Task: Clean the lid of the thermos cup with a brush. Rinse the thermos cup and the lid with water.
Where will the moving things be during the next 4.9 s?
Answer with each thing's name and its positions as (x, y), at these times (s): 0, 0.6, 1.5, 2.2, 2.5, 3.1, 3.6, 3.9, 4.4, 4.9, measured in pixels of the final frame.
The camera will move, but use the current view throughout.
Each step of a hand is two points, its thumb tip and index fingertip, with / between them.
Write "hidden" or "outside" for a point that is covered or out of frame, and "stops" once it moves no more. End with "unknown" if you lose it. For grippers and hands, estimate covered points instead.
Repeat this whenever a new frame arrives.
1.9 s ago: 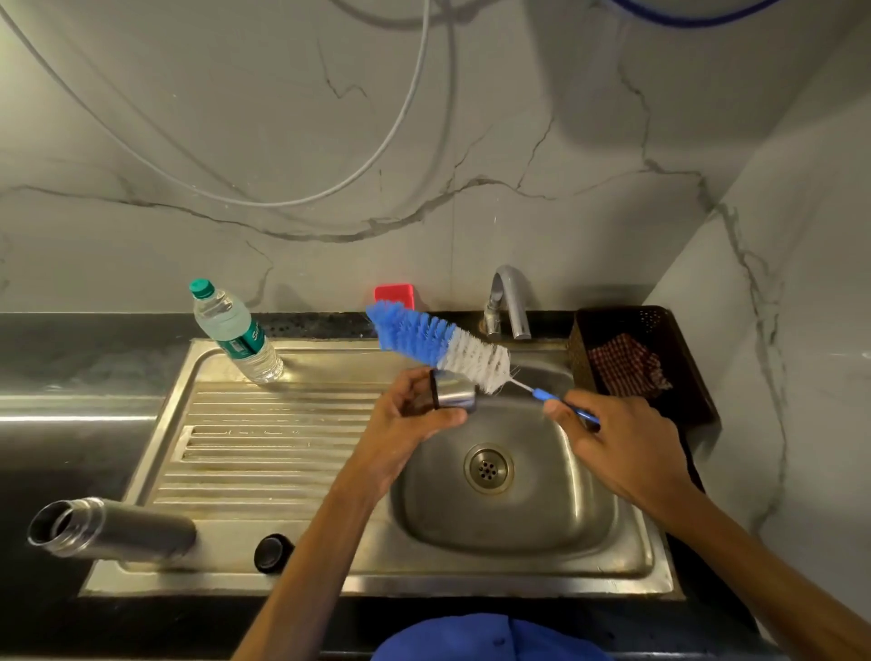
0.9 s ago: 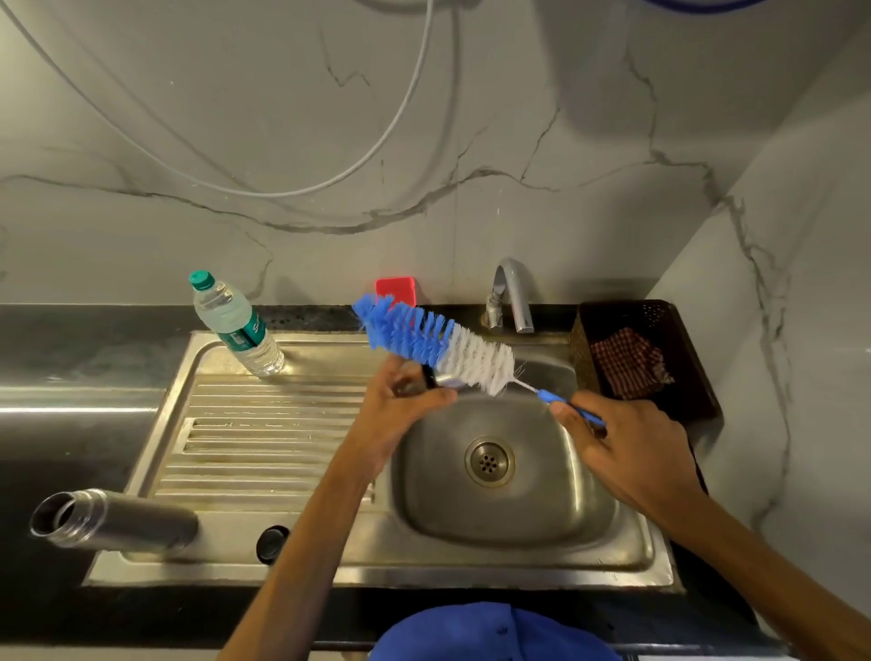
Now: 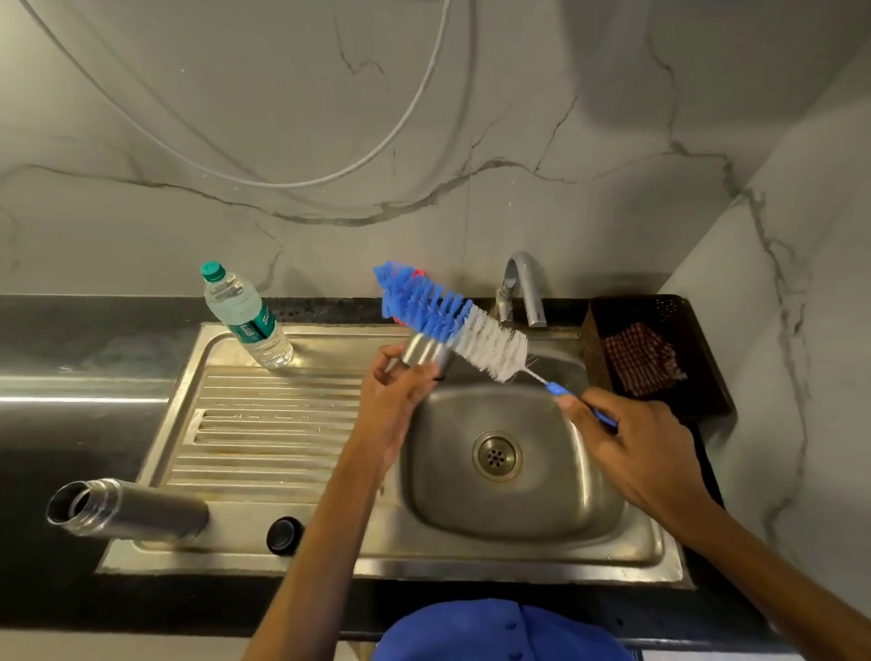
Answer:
blue and white bottle brush: (491, 345) (480, 328) (407, 268) (411, 261) stops
steel cup-shaped thermos lid: (426, 354) (387, 381) (246, 445) (244, 468) (224, 515) (241, 531) stops
steel thermos body: (133, 510) (133, 510) (133, 510) (133, 510) (133, 510) (133, 510) (133, 510) (134, 502) (364, 414) (668, 402)
left hand: (436, 370)/(418, 350) (395, 405)/(376, 368) (264, 462)/(239, 425) (261, 486)/(235, 449) (246, 537)/(213, 494) (257, 550)/(231, 513) (151, 608)/(130, 574) (88, 591)/(70, 567) (210, 489)/(196, 464) (448, 456)/(448, 421)
right hand: (567, 401)/(578, 423) (548, 345)/(567, 359) (433, 226)/(438, 225) (431, 198)/(426, 199) (397, 275)/(386, 272) (268, 479)/(278, 462) (113, 553)/(132, 448) (98, 539)/(111, 483) (336, 461)/(355, 407) (617, 417)/(604, 397)

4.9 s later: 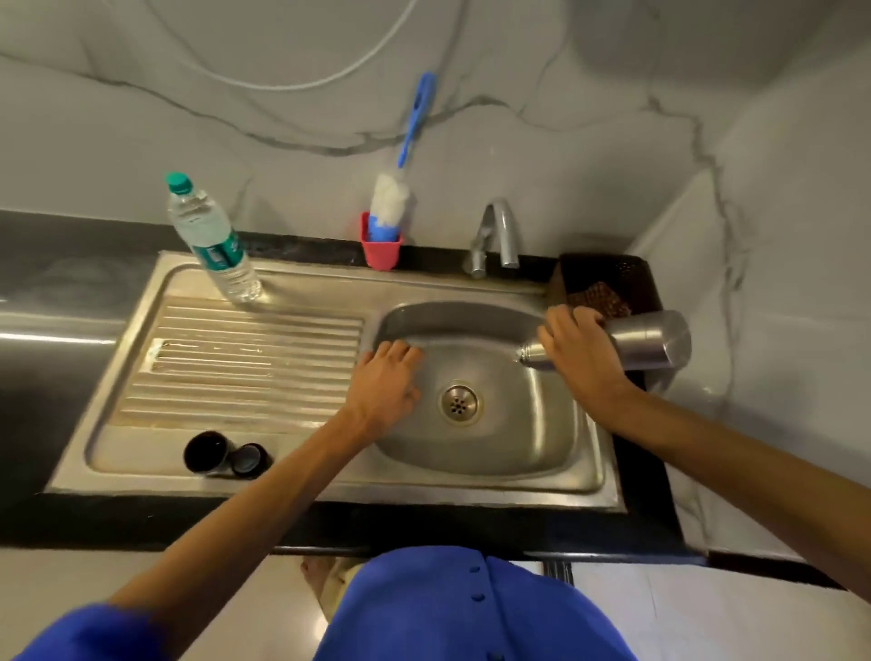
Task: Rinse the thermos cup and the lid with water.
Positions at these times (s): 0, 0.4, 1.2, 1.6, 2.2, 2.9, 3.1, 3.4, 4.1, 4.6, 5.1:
steel thermos body: (619, 343) (604, 344) (506, 364) (506, 365) (472, 344) (471, 344) (471, 339) (472, 338) (487, 315) (491, 308) (485, 318)
left hand: (414, 388)/(416, 356) (442, 302)/(472, 261) (436, 288)/(462, 254) (456, 289)/(491, 262) (480, 343)/(461, 320) (478, 390)/(452, 356) (481, 376)/(460, 349) (482, 387)/(458, 350) (454, 375)/(436, 348) (451, 370)/(436, 352) (443, 362)/(430, 346)
right hand: (573, 354)/(563, 336) (560, 363)/(565, 324) (482, 339)/(498, 335) (483, 346)/(501, 333) (469, 318)/(473, 322) (464, 320)/(477, 323) (464, 311)/(484, 317) (458, 333)/(481, 314) (469, 314)/(491, 295) (472, 312)/(492, 290) (468, 323)/(490, 308)

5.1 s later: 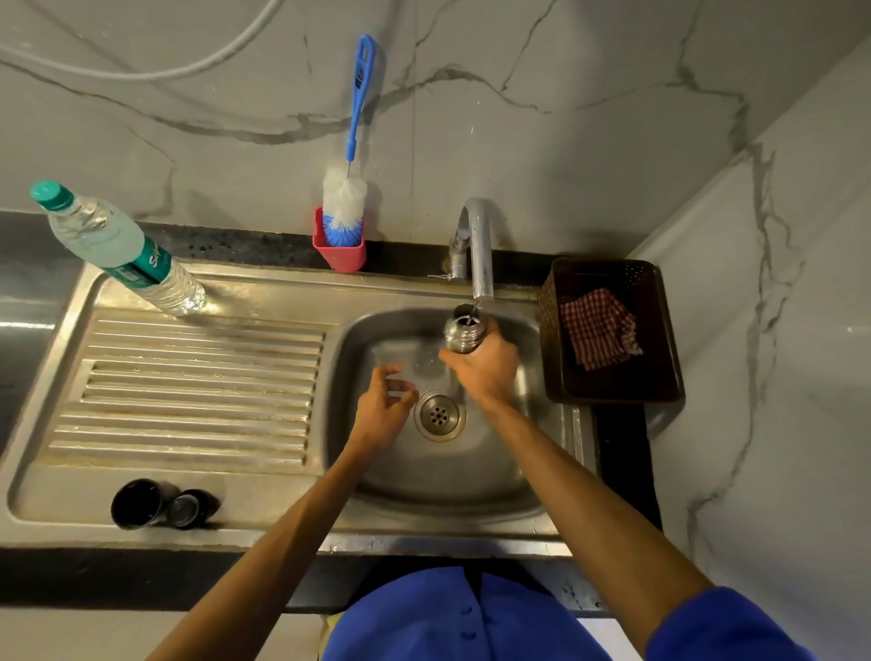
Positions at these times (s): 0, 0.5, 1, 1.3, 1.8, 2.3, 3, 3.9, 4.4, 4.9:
steel thermos body: (464, 339) (455, 339) (467, 342) (461, 355) (453, 355) (452, 349) (456, 342) (465, 332) stops
left hand: (413, 392)/(400, 371) (412, 389)/(401, 374) (412, 387)/(402, 374) (461, 423)/(422, 365) (457, 416)/(429, 372) (445, 409)/(433, 361) (447, 384)/(435, 351) (424, 356)/(432, 364) (398, 346)/(410, 351) (393, 354)/(409, 361)
right hand: (442, 350)/(470, 330) (443, 351)/(469, 330) (448, 354)/(477, 329) (458, 325)/(479, 329) (436, 351)/(462, 322) (442, 341)/(466, 307) (458, 324)/(483, 299) (440, 339)/(464, 316) (444, 338)/(475, 319) (441, 340)/(474, 319)

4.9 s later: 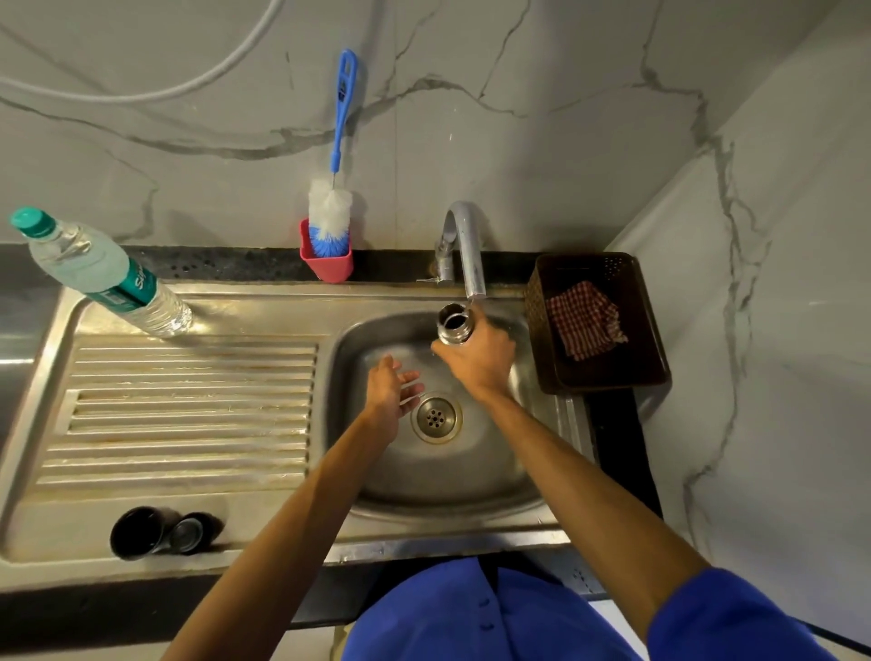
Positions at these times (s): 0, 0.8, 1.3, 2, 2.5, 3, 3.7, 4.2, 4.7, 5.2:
steel thermos body: (455, 331) (500, 324) (537, 319) (451, 345) (463, 337) (483, 387) (455, 383) (412, 398) (375, 348) (422, 294)
left hand: (388, 359)/(404, 364) (321, 366)/(341, 371) (307, 370)/(330, 377) (330, 365)/(353, 373) (343, 369)/(370, 379) (367, 378)/(386, 393) (344, 389)/(365, 400) (388, 471)/(366, 387) (333, 378)/(384, 304) (393, 339)/(448, 227)

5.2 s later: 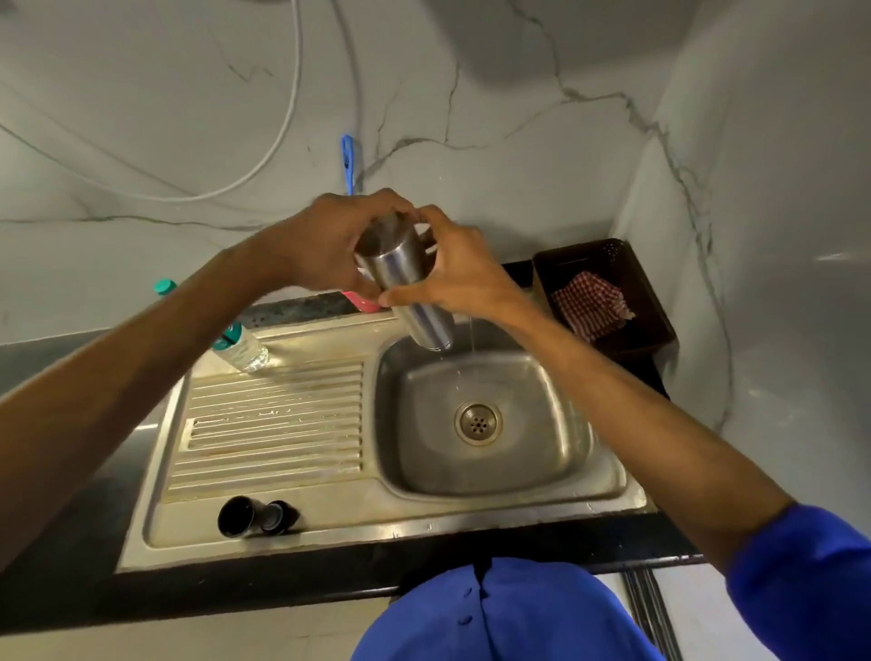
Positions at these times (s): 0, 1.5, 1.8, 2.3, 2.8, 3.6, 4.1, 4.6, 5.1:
steel thermos body: (408, 279) (105, 508) (115, 499) (126, 514) stops
black thermos stopper: (278, 517) (278, 517) (278, 517) (278, 517) (289, 499) (477, 319) (481, 308) (460, 329) (466, 324)
left hand: (383, 305)/(410, 223) outside outside (98, 586)/(101, 577) (186, 575)/(188, 568) (434, 380)/(434, 380) (426, 385)/(426, 386) (423, 385)/(423, 389) (428, 389)/(430, 392)
right hand: (377, 306)/(403, 226) (35, 556)/(64, 504) (43, 551)/(74, 487) (175, 522)/(181, 469) (273, 525)/(280, 497) (475, 305)/(471, 315) (481, 295)/(462, 310) (448, 343)/(455, 322) (449, 329)/(462, 319)

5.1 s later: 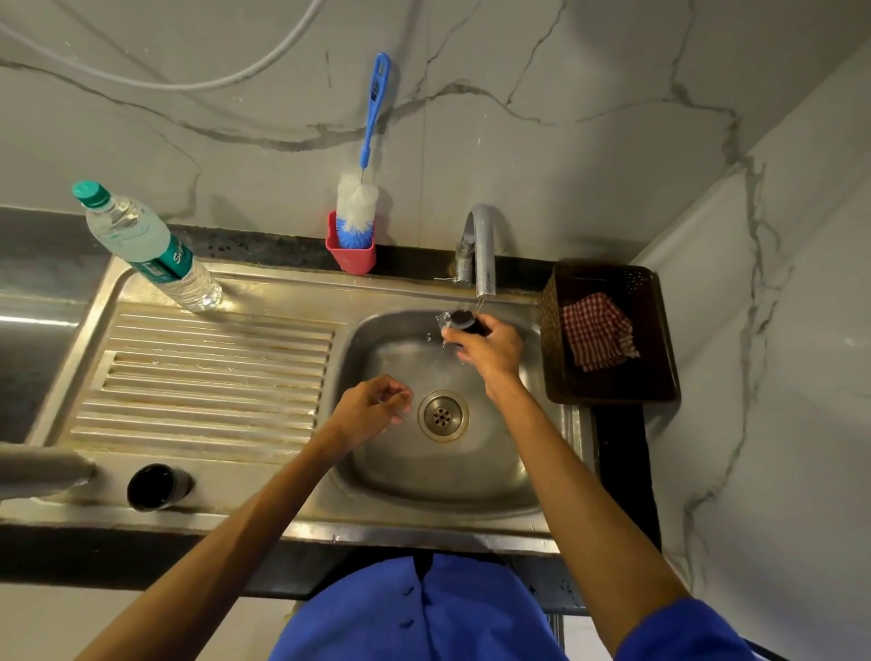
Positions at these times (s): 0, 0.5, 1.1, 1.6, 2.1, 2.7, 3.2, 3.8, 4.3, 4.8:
steel cup-shaped thermos lid: (158, 487) (158, 487) (158, 487) (158, 487) (158, 487) (158, 487) (158, 487) (158, 487) (151, 473) (406, 365)
black thermos stopper: (464, 324) (476, 331) (476, 323) (487, 333) (491, 381) (488, 329) (457, 342) (268, 472) (217, 492) (217, 492)
left hand: (408, 395)/(409, 398) (408, 401)/(410, 403) (410, 400)/(412, 404) (404, 398)/(407, 402) (402, 401)/(406, 405) (370, 409)/(375, 415) (341, 432)/(347, 435) (175, 527)/(110, 480) (164, 491)/(135, 458) (357, 403)/(329, 360)
right hand: (446, 329)/(461, 318) (455, 351)/(471, 323) (465, 313)/(476, 323) (471, 335)/(478, 345) (473, 392)/(493, 389) (495, 312)/(468, 337) (449, 339)/(454, 337) (244, 512)/(268, 460) (170, 524)/(212, 440) (415, 351)/(394, 362)

